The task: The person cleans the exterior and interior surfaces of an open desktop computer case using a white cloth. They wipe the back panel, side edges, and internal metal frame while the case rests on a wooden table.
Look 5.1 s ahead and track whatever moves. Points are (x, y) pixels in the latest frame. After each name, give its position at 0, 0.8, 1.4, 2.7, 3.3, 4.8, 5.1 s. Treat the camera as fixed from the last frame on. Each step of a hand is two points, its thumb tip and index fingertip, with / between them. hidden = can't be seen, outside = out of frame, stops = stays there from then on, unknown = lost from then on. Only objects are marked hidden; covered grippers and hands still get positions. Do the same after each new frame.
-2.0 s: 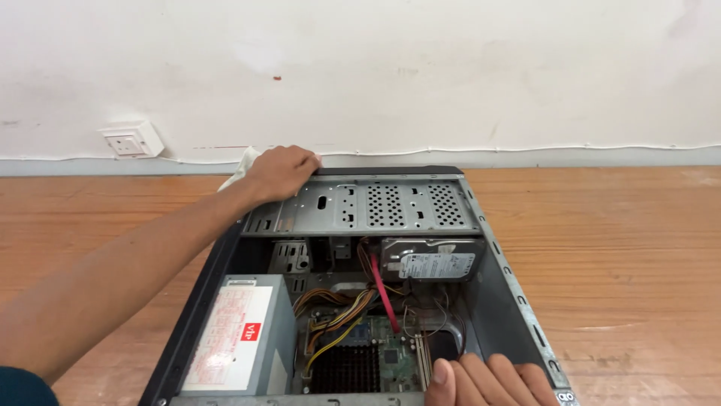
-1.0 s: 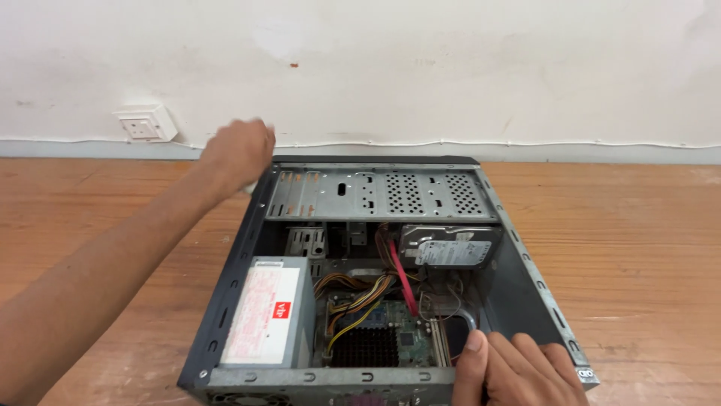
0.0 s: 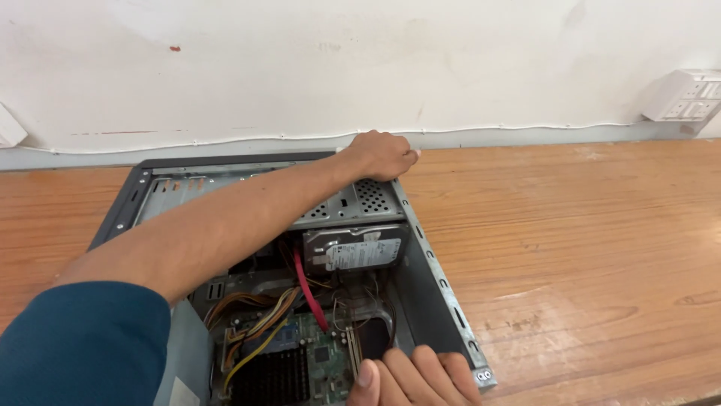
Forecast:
white cloth: hidden (541, 352) (372, 351) outside outside outside outside
left hand: (418, 155)/(397, 169) (550, 357)/(532, 349) outside/(463, 354) outside outside outside outside
right hand: (378, 355)/(383, 394) (386, 390)/(385, 372) (546, 387)/(529, 371) unknown

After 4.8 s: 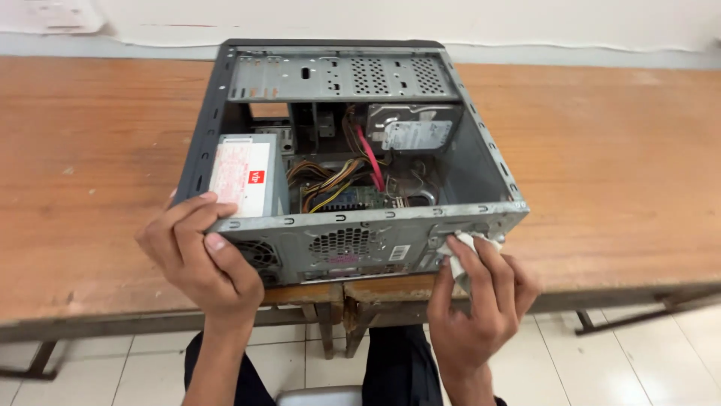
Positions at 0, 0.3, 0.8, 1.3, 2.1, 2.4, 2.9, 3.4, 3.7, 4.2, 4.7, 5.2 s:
white cloth: (467, 255) (452, 245) (458, 252) (498, 259) (486, 219) (480, 229) (474, 281) (481, 230) (480, 234) (435, 288) (471, 247) (467, 240)
right hand: (450, 261)/(456, 241) (438, 246)/(440, 229) (438, 253)/(446, 237) (492, 249)/(511, 234) (485, 234)/(499, 218) (476, 243)/(473, 222) (472, 287)/(481, 274) (463, 242)/(480, 221) (470, 238)/(488, 223) (442, 284)/(451, 269) (476, 239)/(491, 227) (457, 243)/(456, 222)

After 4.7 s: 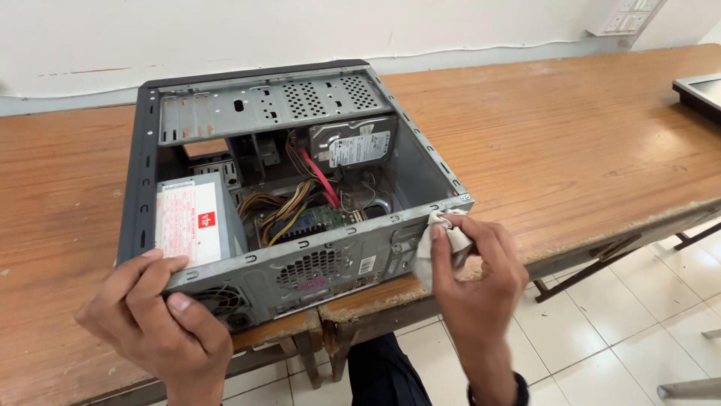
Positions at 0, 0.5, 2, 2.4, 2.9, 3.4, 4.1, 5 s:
white cloth: (439, 244) (435, 238) (482, 238) (360, 281) (436, 247) (386, 294) (473, 223) (466, 255)
right hand: (443, 235)/(454, 221) (426, 242)/(422, 223) (488, 238)/(501, 232) (371, 280)/(380, 262) (427, 250)/(435, 237) (388, 302)/(398, 274) (456, 217)/(481, 183) (441, 248)/(437, 209)

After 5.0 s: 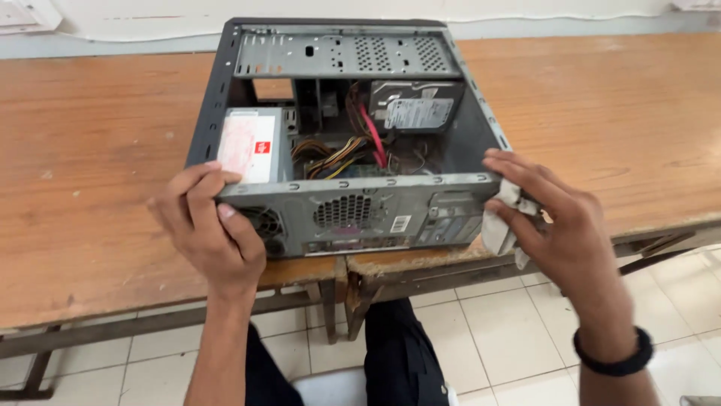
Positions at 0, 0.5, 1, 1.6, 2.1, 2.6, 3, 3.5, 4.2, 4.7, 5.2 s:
white cloth: (507, 220) (503, 211) (414, 332) (312, 280) (255, 254) (239, 244) (239, 254) (249, 259) (363, 236) (349, 244) (341, 252)
left hand: (226, 202)/(230, 179) (231, 214)/(239, 184) (227, 215)/(234, 186) (181, 201)/(217, 180) (146, 194)/(225, 188) (137, 194)/(224, 189) (145, 195)/(220, 189) (149, 196)/(215, 185) (153, 196)/(216, 192) stops
right hand: (482, 211)/(484, 172) (508, 186)/(525, 157) (425, 325)/(430, 289) (325, 286)/(324, 265) (262, 284)/(232, 276) (240, 281)/(211, 267) (243, 288)/(219, 280) (265, 292)/(244, 284) (366, 269)/(348, 256) (358, 273)/(337, 272) (355, 270)/(343, 278)

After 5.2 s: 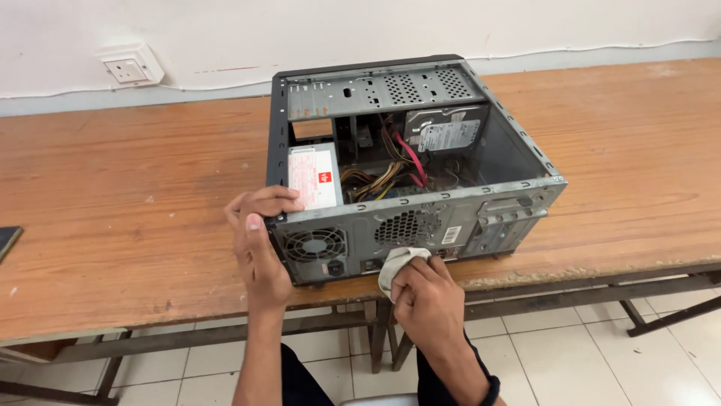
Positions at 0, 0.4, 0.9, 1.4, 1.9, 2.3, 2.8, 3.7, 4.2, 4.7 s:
white cloth: (399, 266) (403, 231) (436, 216) (391, 268) (418, 262) (411, 263) (414, 270) (330, 246) (328, 275) (334, 283)
open desktop computer case: (401, 171) (401, 171) (401, 171) (401, 171) (401, 171) (419, 173) (417, 179) (420, 177) (422, 170) (422, 170)
left hand: (254, 217)/(297, 212) (255, 217)/(297, 212) (253, 214)/(298, 212) (254, 218)/(296, 212) (334, 165)/(329, 174) (375, 176)/(360, 196) (378, 179)/(363, 193) (347, 182)/(356, 203) (346, 170)/(353, 194) (345, 170)/(353, 195)
right hand: (412, 283)/(402, 290) (405, 250)/(398, 259) (432, 248)/(422, 269) (397, 286)/(391, 293) (402, 277)/(426, 255) (401, 272)/(410, 256) (401, 290)/(388, 270) (332, 270)/(343, 232) (333, 281)/(336, 263) (333, 282)/(334, 265)

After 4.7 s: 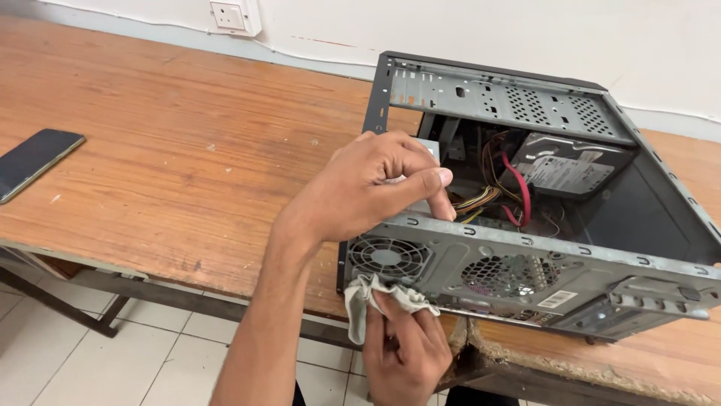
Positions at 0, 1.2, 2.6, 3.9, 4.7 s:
white cloth: (381, 303) (376, 258) (401, 273) (497, 287) (402, 246)
left hand: (451, 179)/(445, 212) (443, 178)/(444, 213) (437, 176)/(449, 209) (434, 177)/(446, 211) (364, 108)/(433, 158)
right hand: (379, 302)/(388, 284) (376, 252)/(378, 250) (400, 269)/(404, 273) (466, 287)/(494, 284) (407, 273)/(408, 257)

